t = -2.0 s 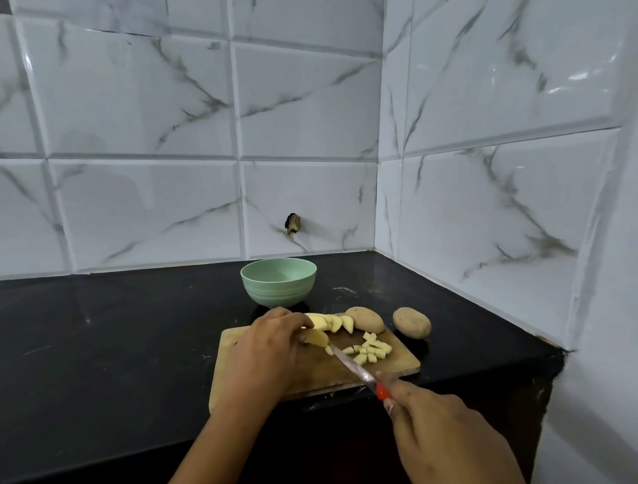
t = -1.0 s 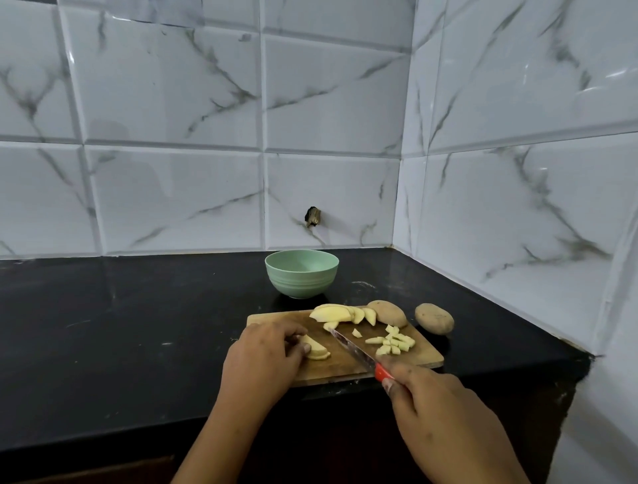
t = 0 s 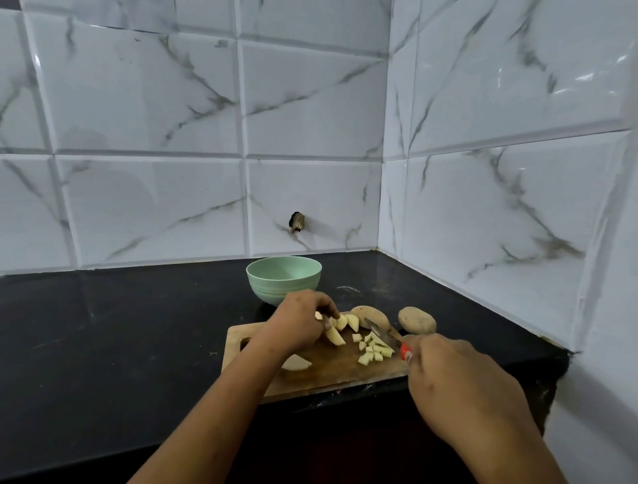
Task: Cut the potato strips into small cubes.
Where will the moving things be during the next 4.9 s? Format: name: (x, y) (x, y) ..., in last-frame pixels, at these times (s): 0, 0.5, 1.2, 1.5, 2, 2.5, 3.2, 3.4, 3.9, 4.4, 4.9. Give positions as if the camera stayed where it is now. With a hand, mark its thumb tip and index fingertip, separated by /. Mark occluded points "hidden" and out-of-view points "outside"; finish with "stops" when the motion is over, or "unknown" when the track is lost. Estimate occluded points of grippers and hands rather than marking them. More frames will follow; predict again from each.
red-handled knife: (393, 343) (338, 362) (308, 362) (295, 353) (342, 383) (365, 358) (345, 371) (339, 366) (328, 364) (339, 379) (346, 370)
peeled potato slice: (296, 363) (295, 360) (293, 361) (295, 362) (296, 358) (304, 348) (324, 362) (322, 362) (311, 364) hidden hidden
left hand: (329, 320)/(340, 315) (294, 356)/(289, 346) (297, 356)/(286, 343) (293, 353)/(286, 342) (294, 354)/(282, 341) (280, 337)/(293, 327) (310, 355)/(306, 355) (310, 355)/(304, 360) (310, 356)/(303, 367) (293, 331)/(292, 307) (292, 337)/(290, 341)
right hand: (413, 338)/(398, 339) (357, 349)/(338, 331) (323, 360)/(303, 324) (317, 358)/(302, 345) (365, 375)/(342, 361) (377, 342)/(359, 336) (370, 414)/(350, 349) (363, 399)/(342, 341) (348, 391)/(329, 334) (354, 386)/(342, 343) (359, 370)/(347, 333)

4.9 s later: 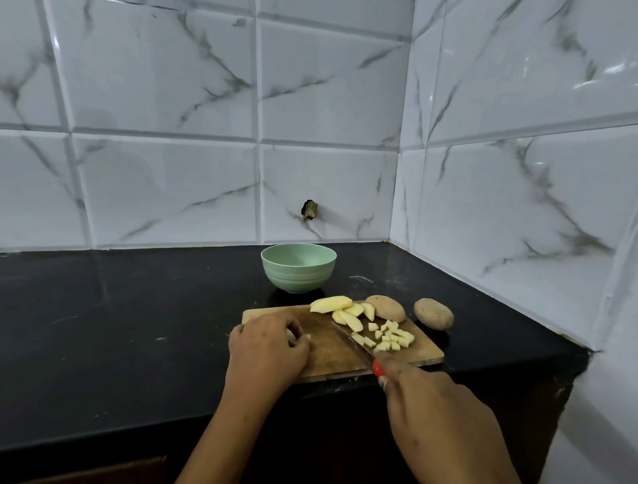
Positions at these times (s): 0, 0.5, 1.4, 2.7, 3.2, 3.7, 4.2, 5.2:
red-handled knife: (366, 356) (342, 363) (331, 355) (361, 339) (404, 335) (406, 349) (392, 349) (310, 343)
peeled potato slice: (352, 321) (352, 321) (352, 321) (352, 321) (351, 319) (355, 300) (304, 324) (299, 335)
thin potato strip: (292, 338) (311, 347) (319, 343) (333, 345) hidden hidden hidden hidden
left hand: (310, 323)/(307, 326) (305, 344)/(302, 330) (308, 339)/(305, 318) (330, 335)/(332, 335) (347, 320)/(360, 309) (354, 297)/(356, 293) (308, 330)/(310, 307) (307, 344)/(304, 334)
right hand: (380, 357)/(367, 320) (358, 368)/(347, 326) (352, 378)/(332, 323) (378, 351)/(366, 304) (423, 336)/(413, 303) (423, 348)/(409, 310) (409, 347)/(391, 318) (326, 367)/(322, 331)

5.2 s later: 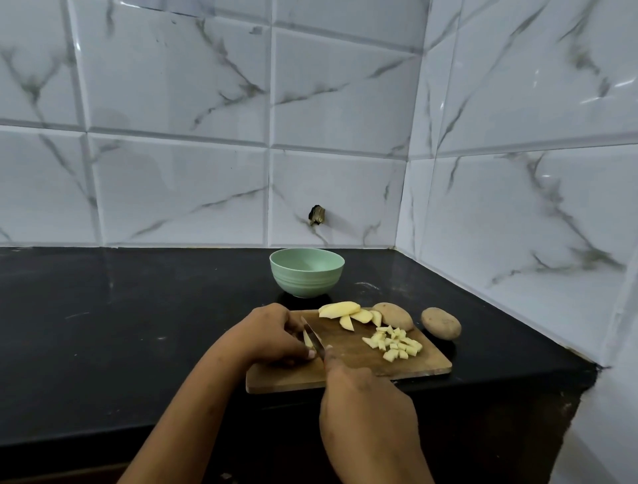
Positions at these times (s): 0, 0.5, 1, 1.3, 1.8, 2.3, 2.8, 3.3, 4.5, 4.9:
red-handled knife: (320, 348) (312, 340) (326, 362) (351, 345) (385, 350) (388, 351) (371, 368) (353, 364) (371, 342) (374, 349)
peeled potato slice: (308, 339) (311, 338) (313, 338) (322, 338) (325, 337) (345, 343) (340, 346) (334, 347) hidden hidden
thin potato strip: hidden hidden hidden (306, 335) (312, 330) (319, 325) (326, 320) (326, 320) hidden (325, 322)
left hand: (316, 349)/(313, 339) (305, 345)/(314, 330) (303, 344)/(310, 323) (301, 343)/(314, 323) (327, 348)/(313, 346) (349, 342)/(349, 328) (338, 337)/(345, 335) (332, 339)/(335, 341) (353, 336)/(357, 333) (323, 319)/(329, 307)
right hand: (335, 373)/(332, 337) (322, 364)/(324, 332) (341, 389)/(330, 335) (362, 349)/(353, 313) (396, 351)/(388, 320) (399, 359)/(391, 328) (378, 380)/(368, 339) (362, 403)/(353, 343) (382, 350)/(375, 311) (389, 349)/(375, 320)

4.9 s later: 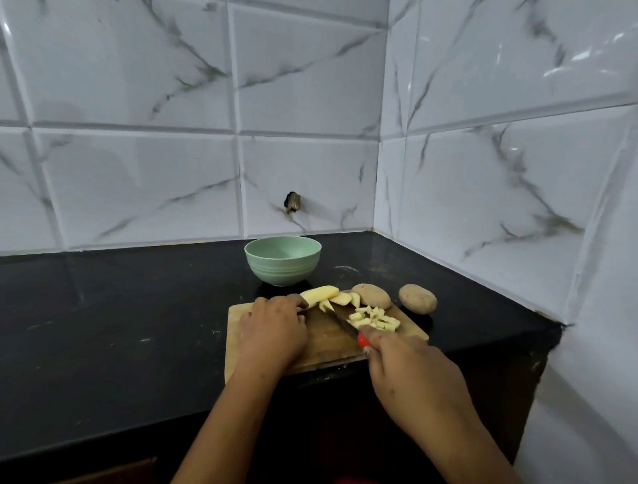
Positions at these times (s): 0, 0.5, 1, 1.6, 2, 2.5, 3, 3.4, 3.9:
red-handled knife: (352, 330) (362, 334) (348, 331) (338, 338) (331, 334) (324, 334) (315, 339) (350, 337) (368, 328)
thin potato strip: (304, 308) (306, 312) (314, 315) (320, 329) (318, 329) (315, 328) (309, 329) (310, 331) hidden
left hand: (302, 306)/(308, 292) (306, 309)/(309, 305) (308, 312)/(312, 309) (317, 323)/(320, 323) (316, 323)/(316, 322) (308, 328)/(309, 327) (297, 325)/(290, 319) (306, 326)/(296, 318) (314, 306)/(328, 290)
right hand: (365, 328)/(352, 301) (376, 334)/(363, 311) (361, 331)/(350, 310) (357, 357)/(337, 307) (352, 351)/(334, 304) (346, 366)/(325, 306) (341, 375)/(322, 312) (367, 347)/(352, 313) (391, 328)/(373, 306)

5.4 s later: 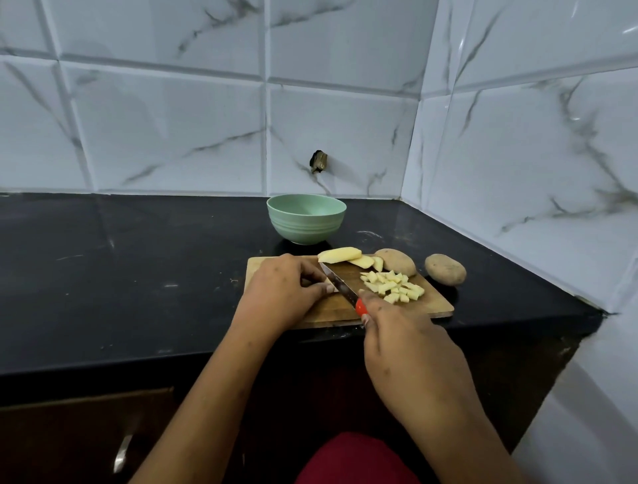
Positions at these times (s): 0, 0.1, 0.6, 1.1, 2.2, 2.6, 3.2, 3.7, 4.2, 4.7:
red-handled knife: (350, 295) (349, 297) (350, 295) (349, 305) (397, 313) (415, 306) (405, 300) (373, 291) (377, 293) (361, 301)
peeled potato slice: (331, 287) (331, 287) (334, 286) (339, 288) (343, 287) (348, 293) (340, 292) (342, 293) (348, 296) (342, 298)
left hand: (333, 281)/(330, 273) (334, 278)/(332, 273) (335, 281)/(327, 278) (332, 278)/(323, 270) (319, 269)/(338, 250) (352, 289)/(346, 286) (338, 290)/(337, 289) (337, 291)/(334, 292) (343, 294)/(341, 294) (345, 292)/(344, 295)
right hand: (365, 302)/(356, 263) (366, 308)/(355, 261) (360, 292)/(340, 257) (383, 356)/(352, 282) (426, 313)/(396, 301) (437, 315)/(412, 294) (418, 308)/(409, 269) (396, 297)/(380, 305) (397, 297)/(384, 305) (372, 308)/(365, 265)

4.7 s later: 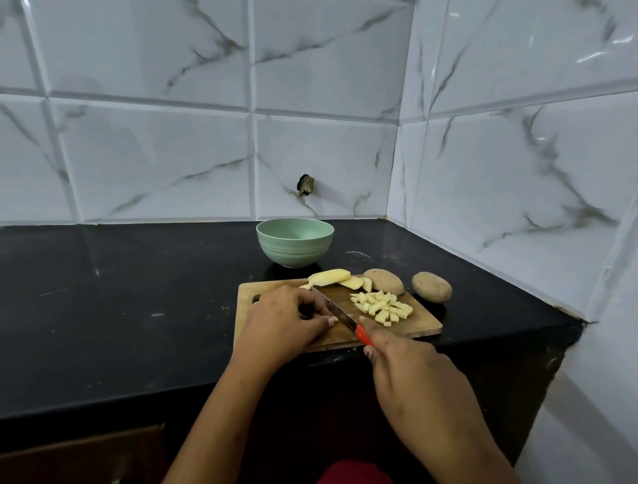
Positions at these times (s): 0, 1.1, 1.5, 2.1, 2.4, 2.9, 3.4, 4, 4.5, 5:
red-handled knife: (351, 323) (349, 330) (362, 315) (371, 327) (368, 319) (360, 310) (341, 326) (337, 327) (391, 325) (410, 304)
thin potato strip: (306, 286) (306, 286) (306, 286) (302, 287) (311, 292) (316, 300) (323, 309) (324, 310) (354, 306) hidden
left hand: (336, 315)/(335, 318) (330, 315)/(333, 319) (331, 314)/(325, 320) (287, 285)/(296, 268) (306, 289)/(306, 285) (320, 296)/(327, 296) (319, 309)/(312, 297) (312, 304)/(304, 294) (347, 298)/(348, 287) (355, 276)/(360, 264)
right hand: (362, 330)/(353, 287) (370, 345)/(356, 295) (382, 330)/(368, 283) (390, 328)/(371, 299) (382, 326)/(366, 296) (372, 313)/(362, 280) (356, 343)/(344, 287) (362, 370)/(338, 305) (412, 323)/(400, 300) (428, 314)/(414, 290)

